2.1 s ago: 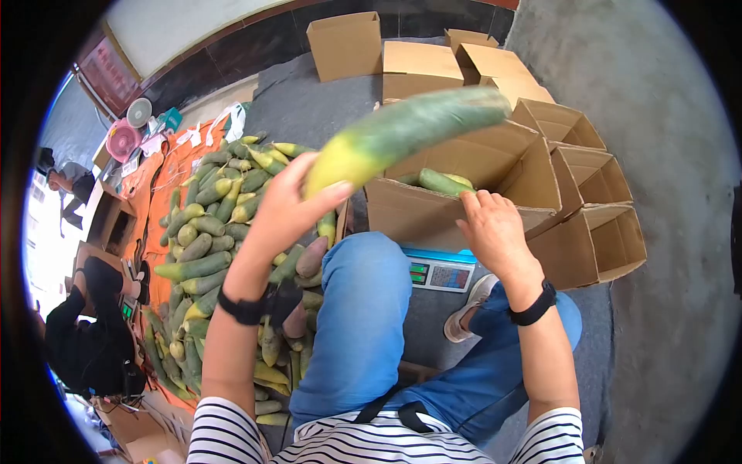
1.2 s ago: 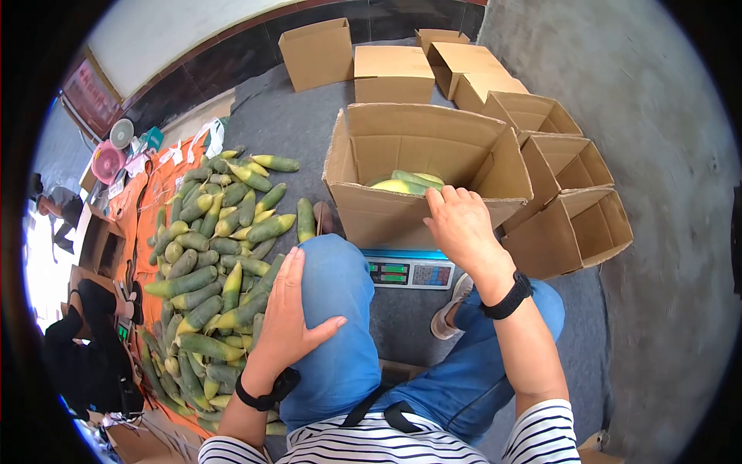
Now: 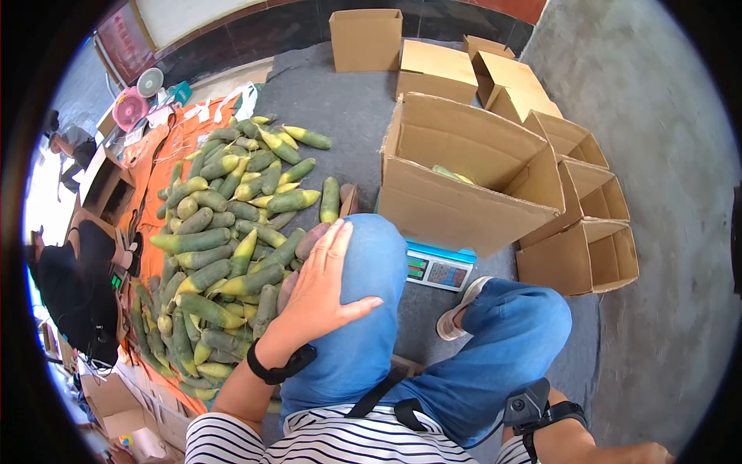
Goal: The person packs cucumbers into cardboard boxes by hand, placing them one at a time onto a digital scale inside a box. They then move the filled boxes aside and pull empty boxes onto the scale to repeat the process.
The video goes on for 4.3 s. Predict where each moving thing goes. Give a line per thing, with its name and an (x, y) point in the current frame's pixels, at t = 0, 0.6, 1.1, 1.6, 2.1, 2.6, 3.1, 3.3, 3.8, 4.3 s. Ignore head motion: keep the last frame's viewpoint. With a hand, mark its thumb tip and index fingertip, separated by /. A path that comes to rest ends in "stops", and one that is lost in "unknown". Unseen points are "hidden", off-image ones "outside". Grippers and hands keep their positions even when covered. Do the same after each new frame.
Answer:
left hand: (375, 303)/(345, 225) (365, 301)/(332, 224) (370, 301)/(337, 224) (367, 303)/(335, 225) (368, 303)/(337, 224) (371, 303)/(340, 225) (370, 302)/(338, 224) (362, 302)/(330, 225) (357, 300)/(324, 226) (351, 297)/(314, 223)

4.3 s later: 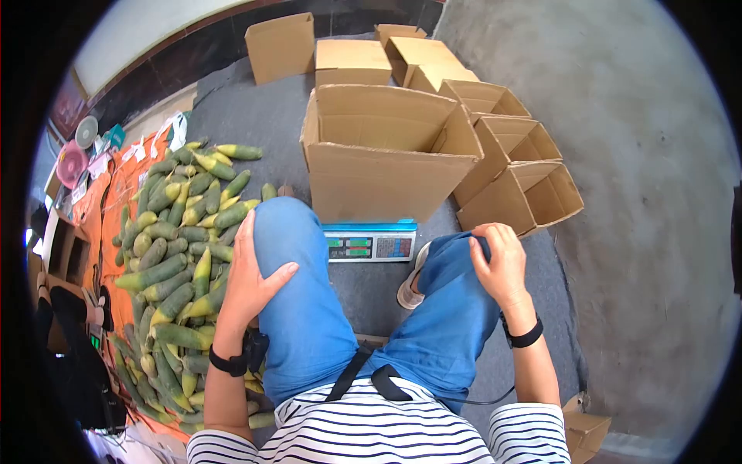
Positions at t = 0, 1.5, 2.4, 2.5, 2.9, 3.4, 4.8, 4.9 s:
open cardboard box: (386, 154) (391, 157) (543, 347) (547, 344) (544, 354) (531, 352) stops
open cardboard box: (522, 200) (522, 200) (522, 200) (522, 200) (522, 200) (522, 200) (490, 191) (464, 160)
left hand: (295, 269)/(251, 212) (317, 126)/(314, 129) (484, 182)/(470, 175) (479, 179)/(463, 174) (446, 174)/(434, 169) (429, 182)/(418, 177) (388, 98)/(377, 100) (378, 82)/(368, 83)
right hand: (474, 241)/(480, 236) (471, 143)/(479, 151) (613, 397)/(604, 407) (595, 366)/(587, 372) (483, 332)/(493, 324) (538, 280)/(544, 273) (519, 212)/(521, 203) (493, 192)/(494, 182)

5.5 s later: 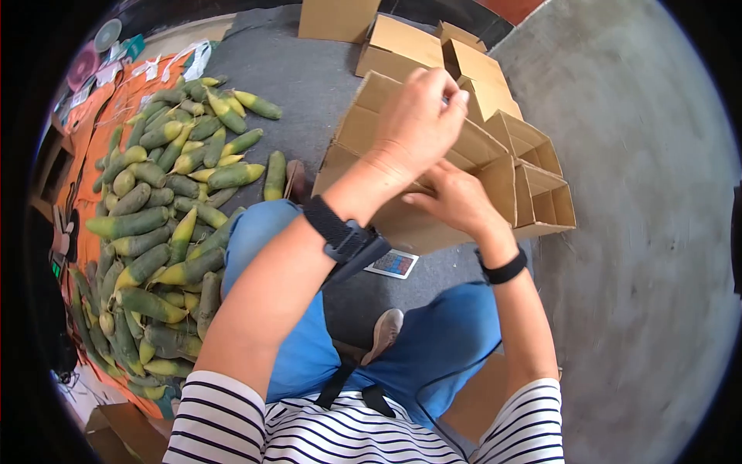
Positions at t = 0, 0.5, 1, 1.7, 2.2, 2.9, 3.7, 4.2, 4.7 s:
gray-green cucumber: hidden hidden hidden hidden (240, 192) (423, 188) hidden hidden hidden
green cucumber with yellow tip: hidden hidden hidden (178, 274) hidden hidden (170, 287) (320, 45) hidden
left hand: (462, 95)/(450, 94) (461, 69)/(452, 72) (301, 67)/(293, 68) (215, 257)/(214, 247) (240, 193)/(216, 168) (448, 128)/(449, 100) (217, 304)/(199, 288) (424, 118)/(406, 48) (293, 143)/(292, 135)
right hand: (410, 197)/(420, 173) (438, 206)/(446, 187) (451, 217)/(453, 204) (450, 213)/(452, 199) (450, 216)/(457, 207) (450, 217)/(455, 211) (451, 211)/(458, 203) (452, 214)/(461, 208) (457, 215)/(460, 211)

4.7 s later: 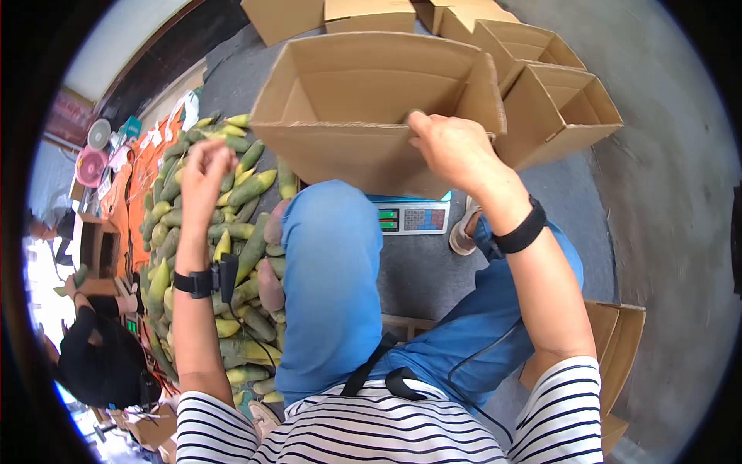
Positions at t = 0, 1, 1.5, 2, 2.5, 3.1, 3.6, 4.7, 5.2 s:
open cardboard box: (377, 116) (368, 113) (371, 112) (354, 106) (348, 100) (355, 106) (362, 106) (343, 108) (346, 106)
purple radish: (270, 285) (184, 169) hidden hidden hidden hidden hidden hidden hidden
purple radish: (276, 223) (276, 223) (276, 223) (276, 217) (279, 217) (206, 157) hidden hidden hidden
left hand: (223, 151)/(225, 143) (208, 174)/(178, 160) (252, 125)/(241, 111) (278, 233)/(263, 220) (287, 235)/(268, 221) (231, 181)/(210, 161) (261, 173)/(250, 153) (260, 257)/(248, 245) (261, 272)/(246, 255)
right hand: (420, 142)/(423, 136) (410, 143)/(421, 131) (411, 147)/(420, 137) (410, 145)/(420, 135) (406, 139)/(413, 127) (405, 142)/(418, 131) (409, 147)/(419, 135) (403, 137)/(412, 126) (406, 138)/(414, 126)

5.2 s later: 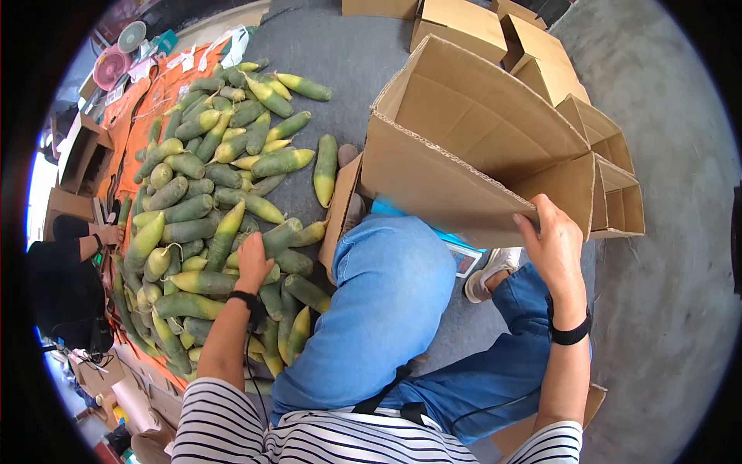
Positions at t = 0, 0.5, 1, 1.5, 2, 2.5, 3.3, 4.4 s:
open cardboard box: (475, 151) (503, 167) (510, 181) (489, 168) (465, 159) (486, 167) (511, 178) (479, 165)
green cucumber: (274, 240) (213, 183) (546, 177) hidden hidden hidden hidden hidden
pale yellow-green cucumber: hidden hidden hidden hidden hidden hidden (343, 161) (527, 185)
left hand: (270, 260)/(260, 237) (291, 211)/(249, 168) (499, 156)/(500, 127) (292, 229)/(285, 220) (184, 246)/(165, 228) (181, 267)/(177, 261) (150, 27)/(168, 52) (191, 234)/(172, 211)

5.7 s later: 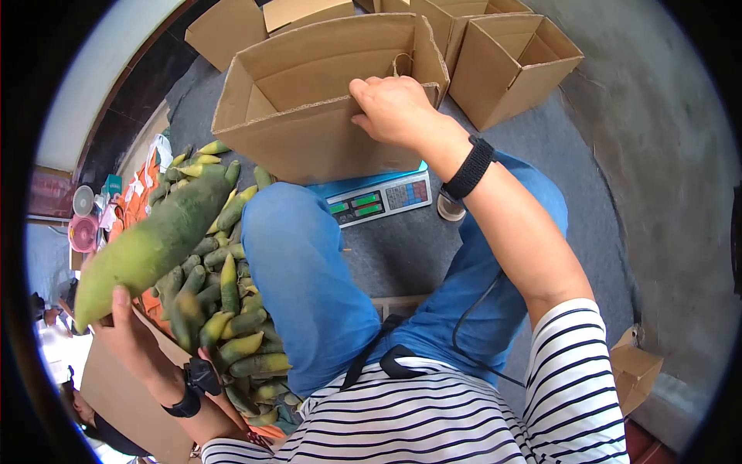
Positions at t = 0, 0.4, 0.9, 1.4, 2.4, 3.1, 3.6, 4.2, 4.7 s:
large green-yellow cucumber: (153, 246) (144, 97) (362, 77) stops
gray-green cucumber with yellow tip: hidden hidden hidden (379, 295) (379, 295) (379, 295) (379, 295) (368, 299) (368, 163)
left hand: (113, 282)/(97, 257) (117, 110)/(110, 99) (301, 164)/(281, 140) (272, 222)/(258, 202) (268, 220)/(258, 201) (275, 218)/(262, 197) (262, 223)/(248, 204) (254, 216)/(242, 197) (250, 223)/(237, 206)
right hand: (357, 117)/(367, 98) (364, 119)/(371, 99) (375, 109)/(376, 95) (375, 77)/(381, 59) (379, 73)/(384, 59) (370, 97)/(383, 80) (381, 270)/(377, 261) (382, 308)/(379, 291) (445, 190)/(442, 128)

